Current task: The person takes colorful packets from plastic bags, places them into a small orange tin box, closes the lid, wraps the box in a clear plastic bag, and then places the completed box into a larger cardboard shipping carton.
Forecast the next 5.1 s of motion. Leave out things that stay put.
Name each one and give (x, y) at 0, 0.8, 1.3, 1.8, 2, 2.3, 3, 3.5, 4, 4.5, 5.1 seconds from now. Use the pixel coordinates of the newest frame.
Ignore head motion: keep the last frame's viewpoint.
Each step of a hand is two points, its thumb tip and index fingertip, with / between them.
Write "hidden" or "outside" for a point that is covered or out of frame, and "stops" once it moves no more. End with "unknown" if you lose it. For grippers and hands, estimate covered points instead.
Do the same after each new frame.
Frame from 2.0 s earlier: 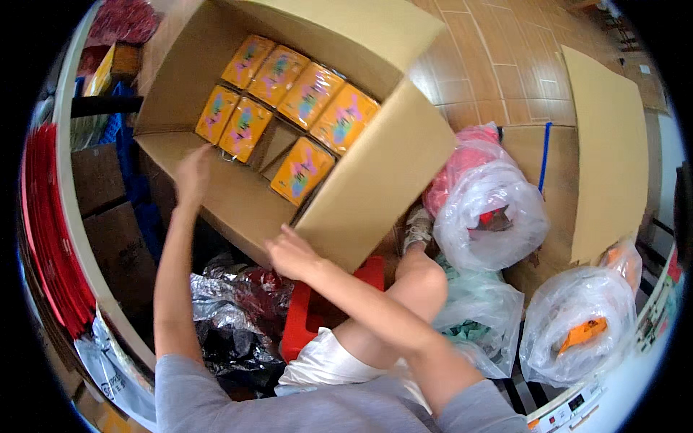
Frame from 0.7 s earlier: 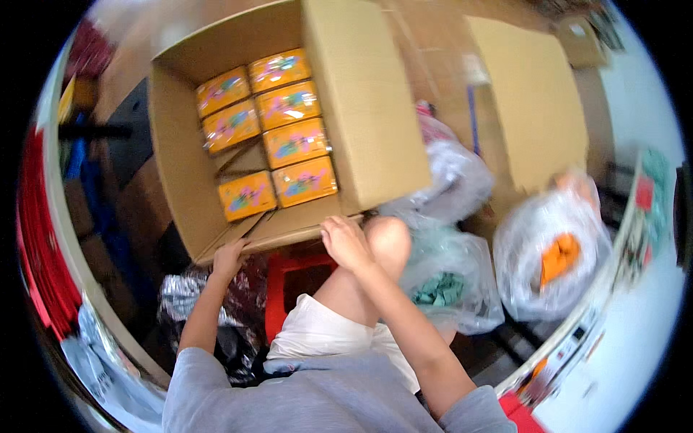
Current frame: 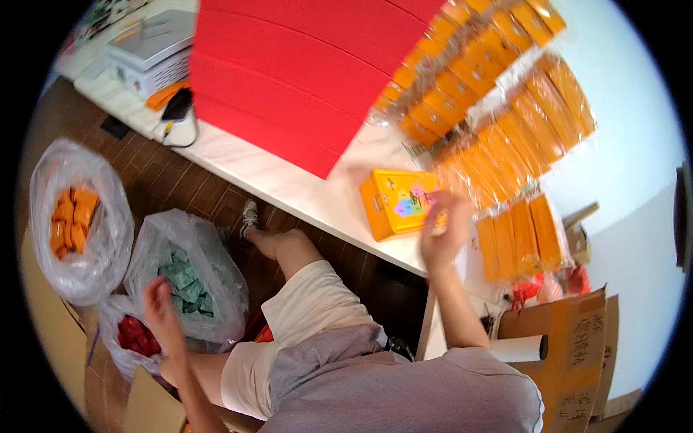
orange tin box: (396, 206) (356, 233) (305, 229) (399, 198) (396, 210) (398, 218) (398, 213) (401, 223) (403, 224) (395, 216) (396, 200)
orange printed tin lid: (412, 201) (369, 224) (294, 214) (405, 190) (402, 203) (402, 212) (403, 206) (406, 211) (406, 212) (443, 191) (488, 246)
clear plastic wrapper bag: (417, 201) (440, 190) (403, 205) (412, 239) stops
left hand: (167, 291)/(165, 282) (312, 257)/(290, 239) (220, 277)/(224, 254) (367, 193)/(353, 195) (366, 210)/(344, 198) (374, 201)/(357, 197) (352, 196)/(350, 195) (357, 199)/(352, 197) (358, 203)/(353, 197) (351, 206)/(348, 199) (344, 187)/(341, 184)
right hand: (427, 212)/(429, 204) (435, 228)/(439, 207) (385, 228)/(398, 194) (401, 257)/(396, 245) (437, 243)/(435, 245) (439, 216)/(440, 225) (452, 184)/(451, 187) (350, 175)/(358, 177) (349, 187)/(365, 184) (409, 156)/(427, 156) (523, 255)/(516, 265)

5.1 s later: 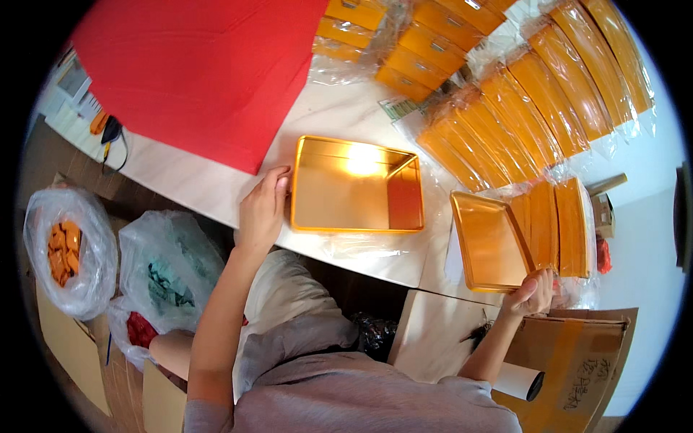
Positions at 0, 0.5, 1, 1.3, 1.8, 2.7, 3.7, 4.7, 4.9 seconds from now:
orange tin box: (356, 186) (345, 173) stops
orange printed tin lid: (493, 242) (342, 309) hidden hidden hidden hidden hidden hidden hidden
bunch of green packets: hidden hidden hidden hidden hidden hidden (192, 256) (158, 284) (159, 293)
left hand: (280, 180)/(281, 172) (190, 295)/(195, 287) (147, 313)/(149, 307) (131, 283)/(136, 279) (122, 285)/(127, 278) (124, 283)/(128, 276) (123, 282)/(126, 276) (150, 296)/(155, 291) (151, 311)/(149, 304)
right hand: (533, 275)/(523, 282) (441, 228)/(435, 237) (187, 284)/(182, 280) (190, 273)/(180, 266) (151, 223)/(149, 217) (170, 228)/(164, 209) (201, 263)/(180, 244) (159, 281)/(162, 270) (163, 270)/(167, 280)

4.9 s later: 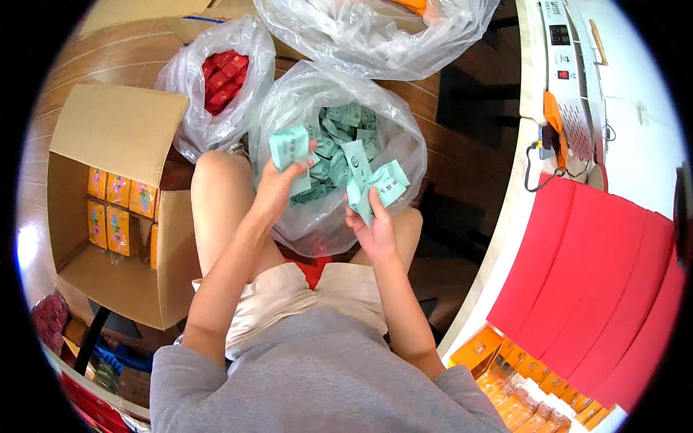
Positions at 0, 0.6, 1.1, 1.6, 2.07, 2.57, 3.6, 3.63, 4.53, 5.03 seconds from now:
bunch of green packets: (336, 173) (333, 208) (311, 186) (290, 172) (298, 164) (290, 174) (417, 307) (420, 322) (503, 424) (494, 392)
left hand: (305, 159)/(303, 138) (325, 190)/(309, 171) (322, 187)/(305, 171) (299, 167)/(266, 167) (309, 163)/(288, 165) (304, 174)/(266, 171) (388, 292)/(384, 227) (390, 303)/(389, 238) (491, 390)/(511, 359) (489, 356)/(499, 335)
right hand: (376, 189)/(357, 187) (345, 211)/(346, 203) (323, 197)/(329, 218) (306, 171)/(317, 162) (348, 161)/(344, 158) (305, 180)/(310, 155) (395, 275)/(417, 244) (396, 286)/(422, 253) (489, 382)/(509, 371) (485, 363)/(498, 348)

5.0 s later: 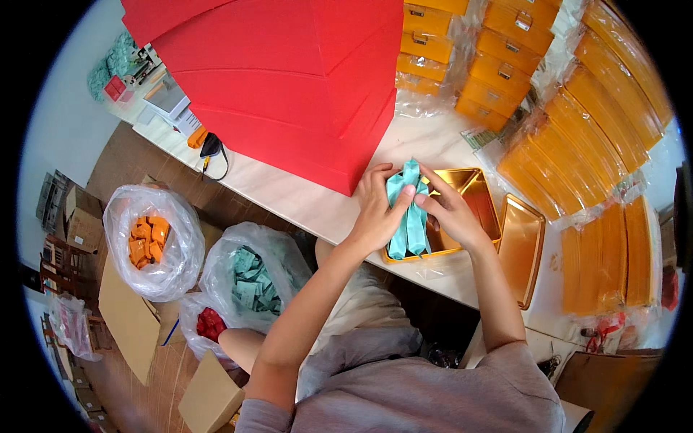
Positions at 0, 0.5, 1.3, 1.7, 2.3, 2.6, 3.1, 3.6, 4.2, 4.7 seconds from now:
orange tin box: (446, 214) (446, 214) (424, 224) (416, 223) (332, 285) hidden hidden hidden hidden hidden
bunch of green packets: (407, 212) (398, 229) (387, 234) (385, 232) (315, 266) hidden hidden hidden hidden hidden
left hand: (410, 188)/(391, 170) (395, 200)/(385, 190) (398, 236)/(358, 195) (394, 226)/(356, 195) (246, 301)/(245, 296) (217, 327)/(216, 326) (193, 306)/(192, 302) (192, 308)/(194, 305) (188, 335)/(187, 333) (186, 329)/(185, 327)
right hand: (416, 198)/(417, 166) (405, 212)/(400, 192) (414, 226)/(422, 226) (409, 204)/(418, 208) (265, 241)/(275, 241) (209, 307)/(209, 301) (239, 323)/(236, 322) (241, 334)/(241, 332) (235, 338)/(232, 334) (237, 338)/(233, 335)

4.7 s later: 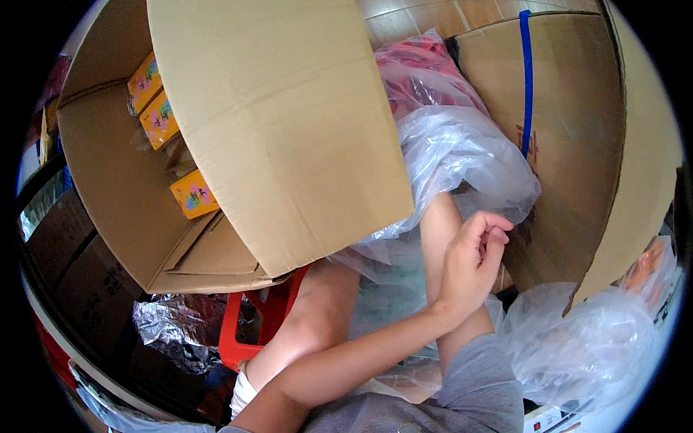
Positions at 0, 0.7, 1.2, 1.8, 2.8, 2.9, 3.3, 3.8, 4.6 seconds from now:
bunch of red packets: hidden hidden hidden (475, 294) (505, 322) (501, 331) (513, 318) (506, 285) (493, 278)
left hand: (498, 230)/(504, 227) (495, 230)/(502, 228) (496, 229)/(503, 225) (485, 226)/(482, 206) (511, 279)/(496, 288) (508, 329)/(488, 340) (516, 299)/(502, 302) (516, 293)/(518, 252) (529, 290)/(498, 233)
right hand: (394, 128)/(404, 115) (387, 129)/(397, 114) (383, 133)/(395, 115) (484, 298)/(481, 256) (510, 326)/(534, 287) (502, 336)/(529, 294) (513, 329)/(553, 294) (499, 340)/(535, 305) (543, 307)/(541, 274)

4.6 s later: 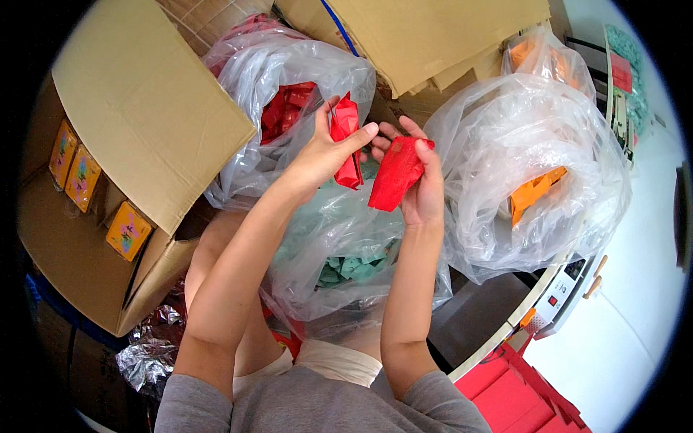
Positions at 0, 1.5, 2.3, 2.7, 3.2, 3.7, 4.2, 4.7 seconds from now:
bunch of red packets: (346, 141) (325, 100) (346, 131) (346, 112) (340, 107) (377, 146) (397, 359) outside
left hand: (376, 123)/(339, 110) (349, 96)/(289, 84) (367, 121)/(316, 109) (363, 102)/(308, 77) (356, 97)/(304, 84) (399, 139)/(364, 107) (413, 365)/(407, 313) outside/(433, 428)
right hand: (419, 139)/(403, 119) (314, 104)/(308, 108) (385, 154)/(384, 144) (356, 106)/(341, 107) (297, 108)/(302, 106) (398, 239)/(419, 229) (385, 386)/(413, 376) outside

